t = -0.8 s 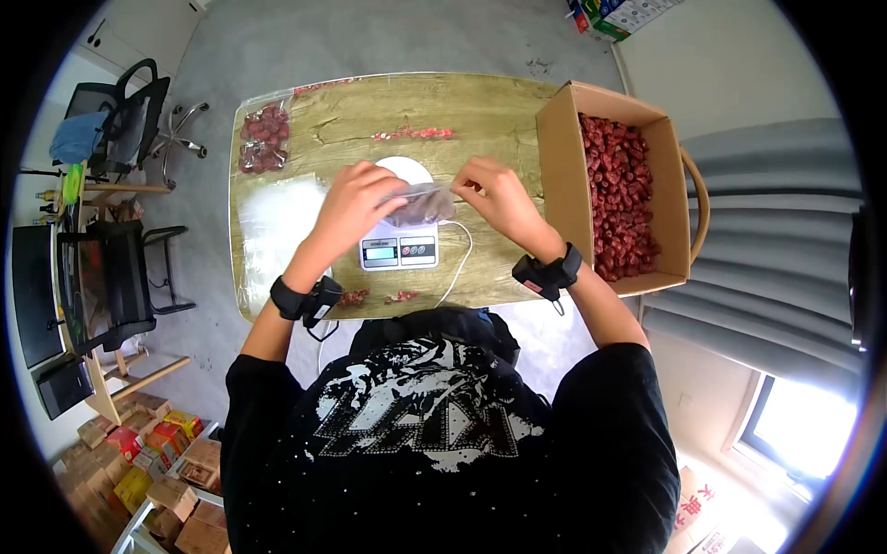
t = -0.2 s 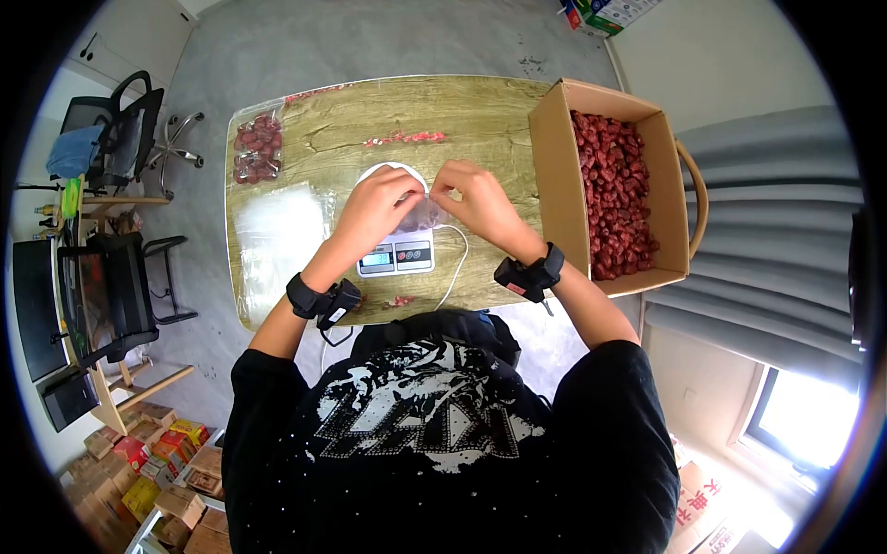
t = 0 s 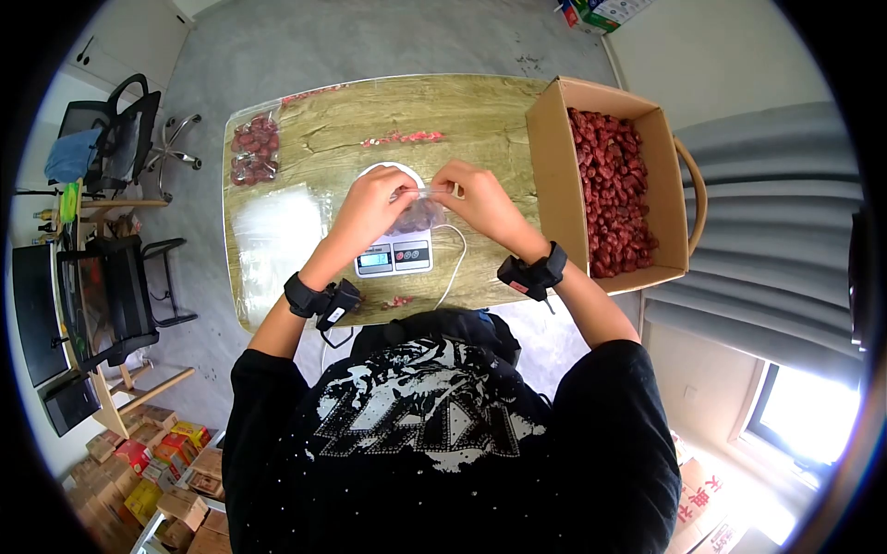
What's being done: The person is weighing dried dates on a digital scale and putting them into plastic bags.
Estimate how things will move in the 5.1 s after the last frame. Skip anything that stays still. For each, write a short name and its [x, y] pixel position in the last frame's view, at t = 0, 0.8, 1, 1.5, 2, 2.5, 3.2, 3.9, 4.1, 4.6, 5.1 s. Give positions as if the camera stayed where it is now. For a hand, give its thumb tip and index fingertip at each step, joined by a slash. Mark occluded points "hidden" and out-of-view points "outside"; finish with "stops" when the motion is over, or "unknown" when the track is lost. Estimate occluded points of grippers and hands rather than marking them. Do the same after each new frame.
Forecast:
clear zip bag of dried dates: [417, 213] [407, 206] [407, 207] [419, 208] [403, 210] [394, 215] [397, 210] [303, 199] [323, 229] [306, 221] [330, 239]
left hand: [415, 197]/[410, 192] [378, 189]/[373, 186] [380, 192]/[377, 186] [419, 191]/[415, 187] [376, 202]/[370, 198] [386, 203]/[383, 197] [367, 203]/[361, 201] [268, 210]/[263, 204] [275, 222]/[270, 212] [276, 219]/[269, 212] [299, 235]/[297, 229]
right hand: [438, 198]/[438, 190] [447, 179]/[451, 175] [440, 187]/[442, 178] [432, 188]/[436, 180] [429, 196]/[434, 187] [403, 202]/[408, 198] [459, 192]/[459, 186] [361, 198]/[354, 165] [312, 218]/[303, 193] [310, 216]/[316, 203] [363, 213]/[371, 200]

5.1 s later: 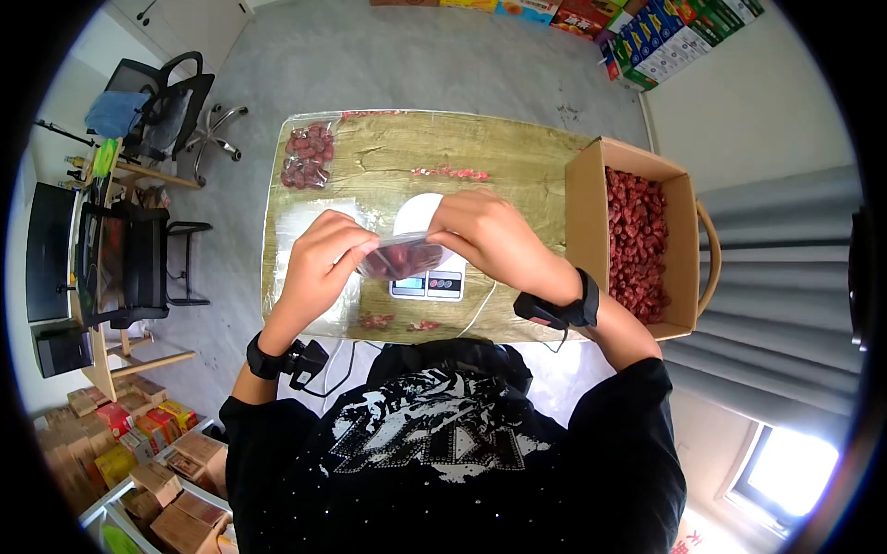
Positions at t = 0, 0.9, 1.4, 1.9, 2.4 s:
clear zip bag of dried dates: [401, 256] [360, 152] [348, 148] stops
left hand: [372, 247]/[370, 241] [335, 113]/[342, 121] [337, 143]/[325, 125] [314, 145]/[308, 128] [317, 164]/[308, 146]
right hand: [435, 239]/[444, 229] [393, 115]/[390, 118] [364, 137]/[384, 115] [335, 158]/[336, 132] [338, 162]/[339, 136]

